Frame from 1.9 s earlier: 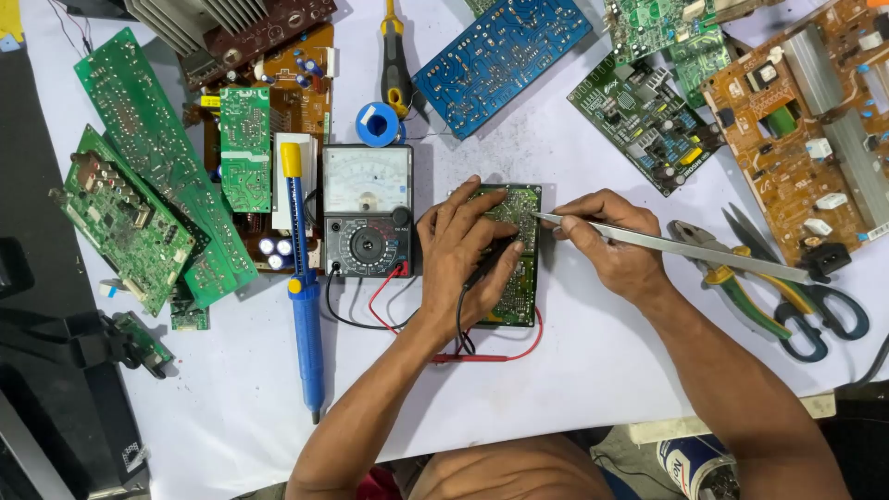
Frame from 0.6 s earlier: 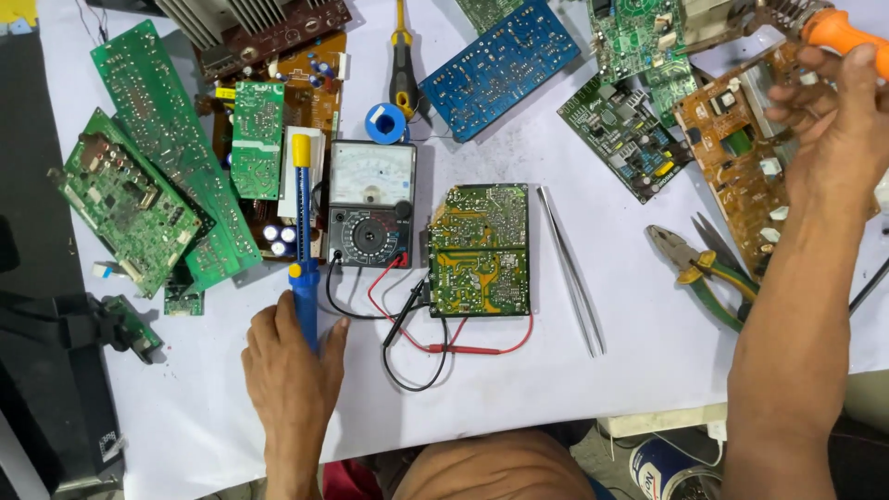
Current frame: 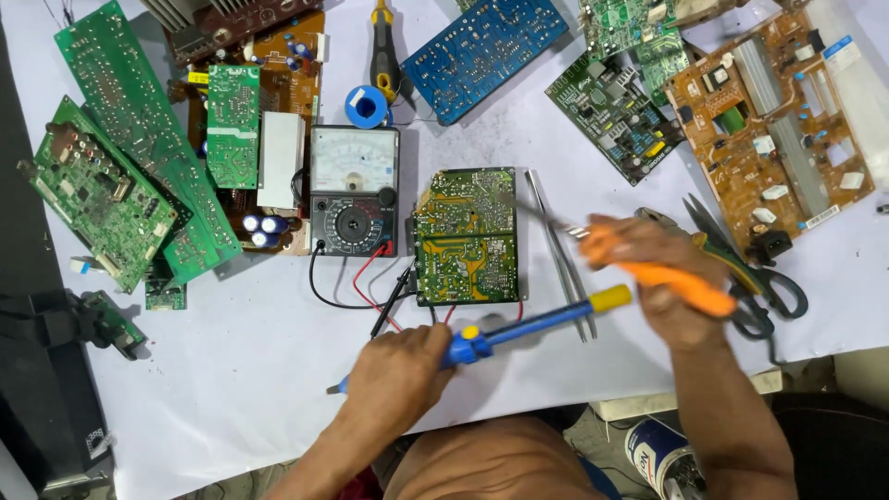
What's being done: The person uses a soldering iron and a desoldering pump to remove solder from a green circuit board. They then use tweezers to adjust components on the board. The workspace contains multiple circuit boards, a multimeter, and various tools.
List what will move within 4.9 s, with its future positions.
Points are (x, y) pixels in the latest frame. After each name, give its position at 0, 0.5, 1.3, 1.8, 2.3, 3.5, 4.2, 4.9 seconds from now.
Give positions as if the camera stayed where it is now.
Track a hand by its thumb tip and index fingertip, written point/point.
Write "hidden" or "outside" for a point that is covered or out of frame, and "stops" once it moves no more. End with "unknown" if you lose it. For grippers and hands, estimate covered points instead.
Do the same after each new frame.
blue and yellow desoldering pump: (475, 343) (523, 330) (376, 134) (386, 132) (388, 130) (384, 119) (393, 114) (397, 130)
orange soldering iron: (618, 254) (530, 283) (605, 226) (602, 225) (619, 222) (603, 226) stops
left hand: (456, 367)/(436, 349) (501, 348)/(492, 325) (395, 157)/(401, 92) (418, 154)/(432, 102) (428, 167)/(443, 119) (460, 140)/(424, 129) (384, 149)/(434, 96) (416, 170)/(433, 118)
right hand: (658, 297)/(618, 260) (562, 326)/(522, 282) (617, 212)/(611, 221) (612, 213)/(607, 220) (635, 213)/(628, 214) (615, 219)/(605, 215) (606, 219)/(597, 212) (607, 211)/(596, 210)

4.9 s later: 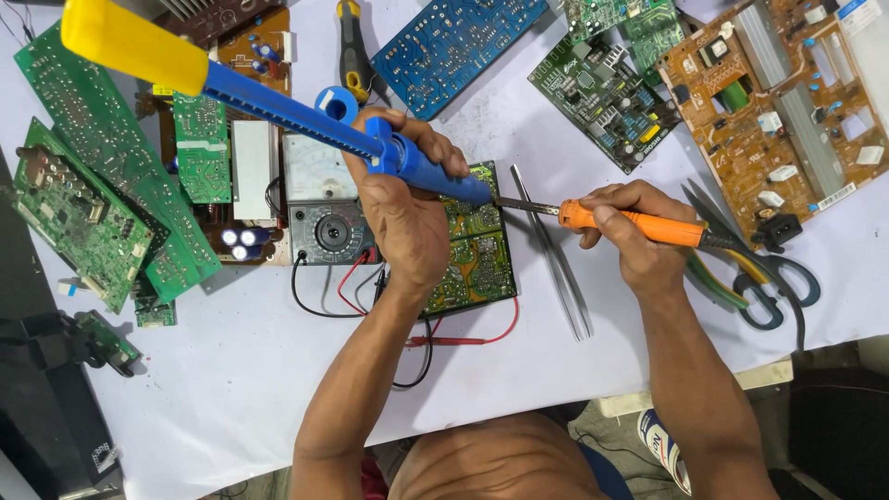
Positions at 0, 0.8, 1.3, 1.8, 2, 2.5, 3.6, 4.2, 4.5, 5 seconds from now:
blue and yellow desoldering pump: (354, 143) (545, 339) (335, 181) (331, 157) (331, 162) (332, 164) (520, 332) (419, 204) (315, 156) (328, 164)
orange soldering iron: (590, 217) (543, 282) (603, 226) (587, 219) (586, 219) (584, 219) (588, 274) (618, 221) (581, 225) (582, 222)
left hand: (374, 188)/(396, 124) (517, 339)/(523, 324) (404, 248)/(390, 150) (354, 196)/(366, 124) (358, 203)/(368, 128) (355, 206)/(368, 128) (499, 348)/(495, 321) (465, 262)/(438, 209) (331, 208)/(360, 117) (353, 214)/(380, 132)
right hand: (600, 205)/(590, 202) (590, 333)/(535, 266) (621, 215)/(612, 216) (602, 211)/(593, 208) (601, 212)/(594, 207) (595, 213)/(587, 205) (620, 316)/(590, 263) (632, 218)/(631, 208) (590, 217)/(586, 211) (591, 214)/(585, 206)

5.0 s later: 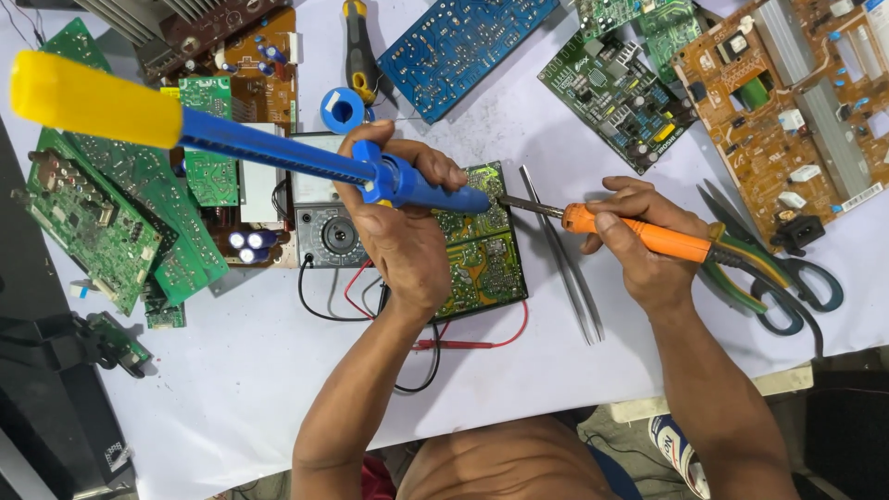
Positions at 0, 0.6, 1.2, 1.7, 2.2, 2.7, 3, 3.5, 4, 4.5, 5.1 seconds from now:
blue and yellow desoldering pump: (336, 167) (353, 164) (532, 317) (484, 288) (361, 163) (370, 168) (379, 148) (381, 153) (518, 314) (514, 313) (349, 183)
orange soldering iron: (594, 222) (595, 222) (625, 231) (704, 174) (613, 209) (611, 209) (611, 208) (611, 211) (692, 215) (598, 243) (615, 212)
left hand: (362, 219)/(388, 134) (390, 204)/(397, 143) (511, 333)/(511, 310) (474, 313)/(482, 277) (384, 211)/(416, 139) (393, 212)/(425, 147) (403, 197)/(435, 126) (423, 199)/(436, 140) (504, 336)/(497, 305) (510, 331)/(493, 305) (381, 227)/(400, 153)
right hand: (604, 214)/(598, 206) (605, 214)/(597, 208) (656, 272)/(639, 216) (707, 193)/(713, 153) (620, 200)/(616, 198) (622, 198)/(616, 198) (622, 197)/(615, 198) (620, 200)/(614, 203) (737, 252)/(696, 186) (615, 278)/(607, 241) (633, 190)/(622, 201)

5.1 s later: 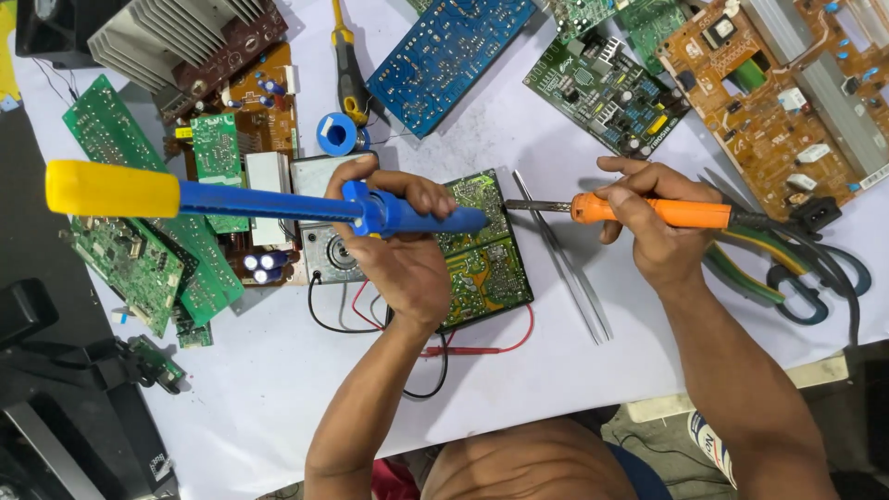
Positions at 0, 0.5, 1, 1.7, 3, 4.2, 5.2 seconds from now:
blue and yellow desoldering pump: (322, 210) (331, 219) (356, 211) (533, 328) (341, 195) (365, 193) (539, 323)
orange soldering iron: (604, 210) (602, 205) (603, 208) (560, 263) (610, 210) (605, 206) (560, 255)
left hand: (350, 249)/(372, 176) (352, 258)/(376, 186) (390, 245)/(400, 183) (514, 341)/(521, 310) (366, 236)/(386, 166) (413, 221)/(419, 173) (524, 342)/(528, 303)
right hand: (618, 187)/(611, 198) (611, 185)/(614, 202) (611, 186)/(613, 202) (595, 293)/(555, 247) (618, 194)/(612, 198) (612, 192)/(615, 201) (577, 292)/(550, 236)

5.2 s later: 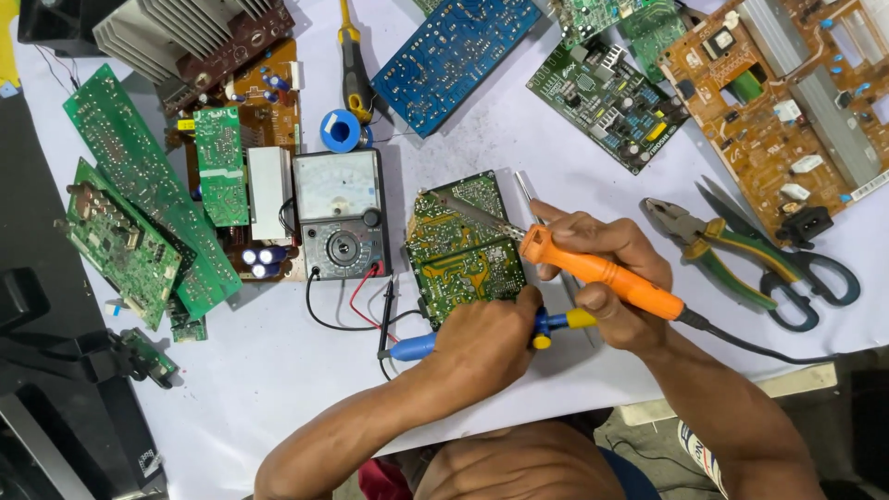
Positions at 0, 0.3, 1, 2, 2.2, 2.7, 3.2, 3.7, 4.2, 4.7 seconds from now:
blue and yellow desoldering pump: (539, 325) (422, 203) (333, 179) (455, 242) (506, 329) (531, 327) (346, 199) (345, 191) (332, 206) (362, 205)
orange soldering iron: (563, 257) (646, 201) (601, 211) (771, 168) (585, 232) (521, 273) (628, 196) (620, 206) (600, 213) (600, 214)
left hand: (522, 344)/(527, 307) (449, 246)/(431, 239) (354, 218)/(379, 160) (462, 296)/(443, 249) (495, 359)/(502, 313) (514, 343)/(512, 336) (362, 251)/(404, 173) (353, 235)/(392, 162) (342, 248)/(380, 163) (382, 243)/(401, 170)
right hand: (579, 293)/(553, 239) (665, 195)/(655, 190) (611, 197)/(608, 206) (833, 205)/(803, 150) (635, 257)/(587, 214) (551, 305)/(513, 257) (639, 190)/(635, 184) (630, 198)/(627, 195) (606, 203)/(603, 204) (602, 207)/(600, 207)

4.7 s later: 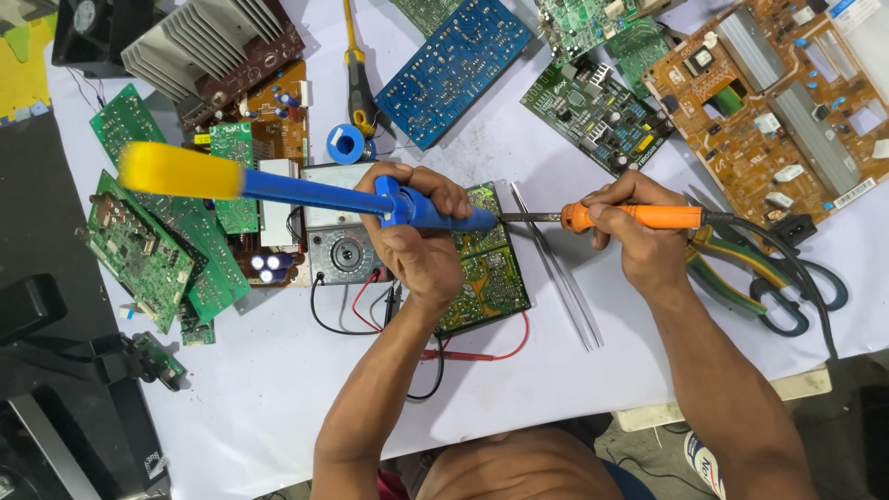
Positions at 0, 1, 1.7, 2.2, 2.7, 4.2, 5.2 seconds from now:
blue and yellow desoldering pump: (364, 203) (497, 308) (360, 200) (354, 188) (327, 205) (299, 217) (345, 175)
orange soldering iron: (593, 218) (579, 253) (586, 218) (587, 221) (597, 214) (594, 222) (584, 219)
left hand: (381, 237)/(401, 172) (491, 325)/(487, 299) (361, 248)/(408, 172) (366, 231)/(401, 157) (343, 248)/(375, 172) (338, 253)/(346, 179) (365, 209)/(378, 144)
right hand: (595, 211)/(594, 212) (601, 290)/(588, 247) (591, 207)/(587, 212) (592, 209)/(589, 216) (603, 205)/(596, 209) (603, 204)/(604, 219) (590, 207)/(585, 210)

